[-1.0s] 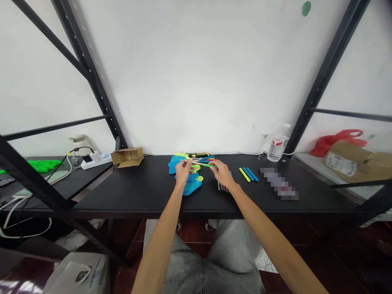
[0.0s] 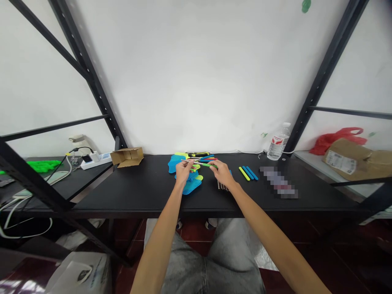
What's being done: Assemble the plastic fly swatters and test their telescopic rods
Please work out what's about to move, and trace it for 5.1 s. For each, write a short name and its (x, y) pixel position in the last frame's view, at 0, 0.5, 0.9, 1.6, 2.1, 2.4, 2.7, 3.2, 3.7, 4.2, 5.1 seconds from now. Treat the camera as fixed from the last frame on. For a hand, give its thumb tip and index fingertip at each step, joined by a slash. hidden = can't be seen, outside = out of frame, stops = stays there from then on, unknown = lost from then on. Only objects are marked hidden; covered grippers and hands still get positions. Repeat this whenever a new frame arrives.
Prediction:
telescopic rod with green handle: (202, 164) (202, 164) (202, 165) (201, 165) (204, 166) (208, 161) (209, 162) (210, 160) (210, 159) (210, 160) (206, 164)
green swatter head: (194, 169) (194, 169) (194, 169) (194, 169) (194, 169) (194, 169) (194, 168) (190, 168) (184, 166) (180, 163) (193, 169)
left hand: (194, 160)/(195, 162) (194, 160)/(194, 162) (194, 159)/(194, 162) (194, 159)/(195, 162) (199, 162)/(198, 166) (200, 169)/(195, 164) (196, 173)/(193, 170) (192, 171)/(189, 171) (182, 167)/(183, 167) (176, 162)/(177, 161) (185, 169)/(184, 159)

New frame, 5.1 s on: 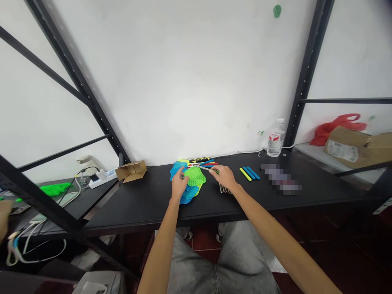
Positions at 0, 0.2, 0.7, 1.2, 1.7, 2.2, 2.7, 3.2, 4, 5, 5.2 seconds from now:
green swatter head: (194, 176) (192, 174) (182, 167) (178, 165) (173, 165) (176, 168) (176, 169) (176, 168) (177, 166) stops
left hand: (186, 177)/(185, 167) (185, 176)/(185, 170) (182, 174)/(175, 164) (179, 173)/(177, 169) (178, 171)/(165, 169) (179, 171)/(166, 172) (180, 171)/(167, 174) (180, 171)/(167, 172) (180, 171)/(168, 169) (182, 171)/(170, 166) (182, 171)/(170, 166)

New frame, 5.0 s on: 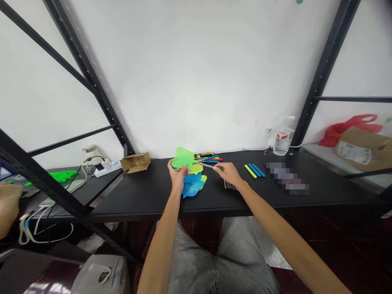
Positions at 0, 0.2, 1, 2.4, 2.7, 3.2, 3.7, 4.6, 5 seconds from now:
green swatter head: (183, 158) (183, 158) (175, 160) (178, 157) (179, 157) (183, 161) (181, 162) stops
left hand: (187, 164)/(174, 159) (187, 165)/(174, 158) (178, 164)/(165, 163) (183, 164)/(169, 159) (184, 164)/(169, 159) (177, 164)/(173, 162) (176, 166)/(175, 163) (181, 166)/(178, 162) unknown
right hand: (214, 167)/(213, 169) (214, 167)/(214, 170) (215, 166)/(215, 163) (218, 164)/(216, 169) (218, 164)/(216, 170) (224, 157)/(222, 156) (226, 156)/(225, 152) (227, 157)/(223, 155) (227, 157)/(222, 155)

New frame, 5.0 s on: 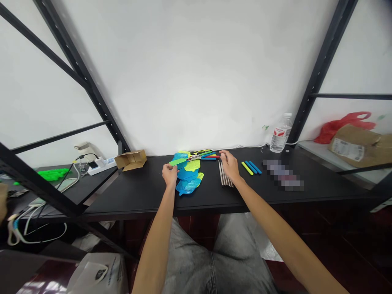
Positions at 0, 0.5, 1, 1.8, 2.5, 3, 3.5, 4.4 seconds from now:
yellow swatter handle: hidden hidden hidden (229, 166) (232, 172) (232, 173) (221, 172) (198, 171)
metal telescopic rod: (228, 176) (228, 176) (228, 176) (228, 176) (228, 177) (229, 176) (205, 166) (172, 164)
right hand: (224, 154)/(219, 152) (223, 154)/(218, 153) (228, 152)/(223, 152) (227, 167)/(231, 168) (228, 168)/(229, 163) (224, 166)/(226, 163) (206, 148)/(205, 152) (197, 172)/(196, 174)

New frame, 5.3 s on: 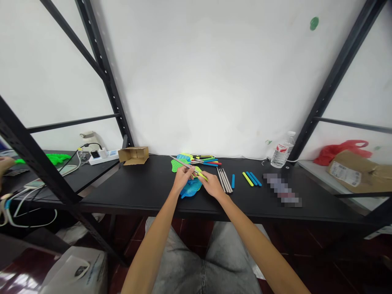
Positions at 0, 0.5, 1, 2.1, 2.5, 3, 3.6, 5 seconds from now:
yellow swatter handle: (202, 174) (202, 174) (202, 174) (201, 174) (196, 172) (197, 172) (198, 173) (224, 171)
metal telescopic rod: (185, 164) (190, 164) (190, 166) (188, 167) (181, 165) (181, 165) (183, 164) (212, 162)
left hand: (195, 167)/(195, 169) (192, 164)/(192, 168) (193, 165)/(193, 171) (185, 161)/(187, 165) (175, 160)/(178, 163) (175, 160)/(178, 162) (178, 160)/(180, 162) (202, 176)/(198, 173)
right hand: (199, 176)/(197, 176) (199, 176)/(197, 176) (199, 176)/(198, 177) (200, 176)/(198, 174) (201, 176)/(198, 175) (202, 175)/(200, 174) (204, 173)/(202, 178) (222, 169)/(219, 168)

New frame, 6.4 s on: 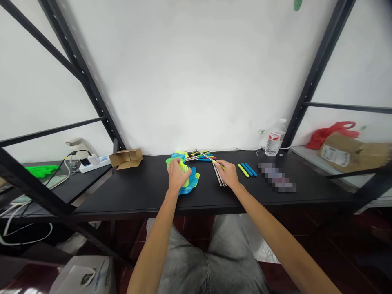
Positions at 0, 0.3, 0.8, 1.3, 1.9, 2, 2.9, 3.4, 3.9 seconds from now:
yellow swatter handle: (218, 165) (219, 165) (218, 167) (225, 163) stops
metal telescopic rod: (206, 156) (206, 156) (204, 161) (207, 159) (204, 164) (204, 164) (203, 163) stops
left hand: (188, 168)/(181, 161) (185, 170)/(189, 162) (185, 167)/(187, 163) (180, 165)/(184, 163) (183, 166)/(187, 164) (183, 166)/(188, 164) stops
right hand: (217, 163)/(214, 163) (217, 163)/(214, 163) (215, 166)/(213, 165) (220, 160)/(218, 160) stops

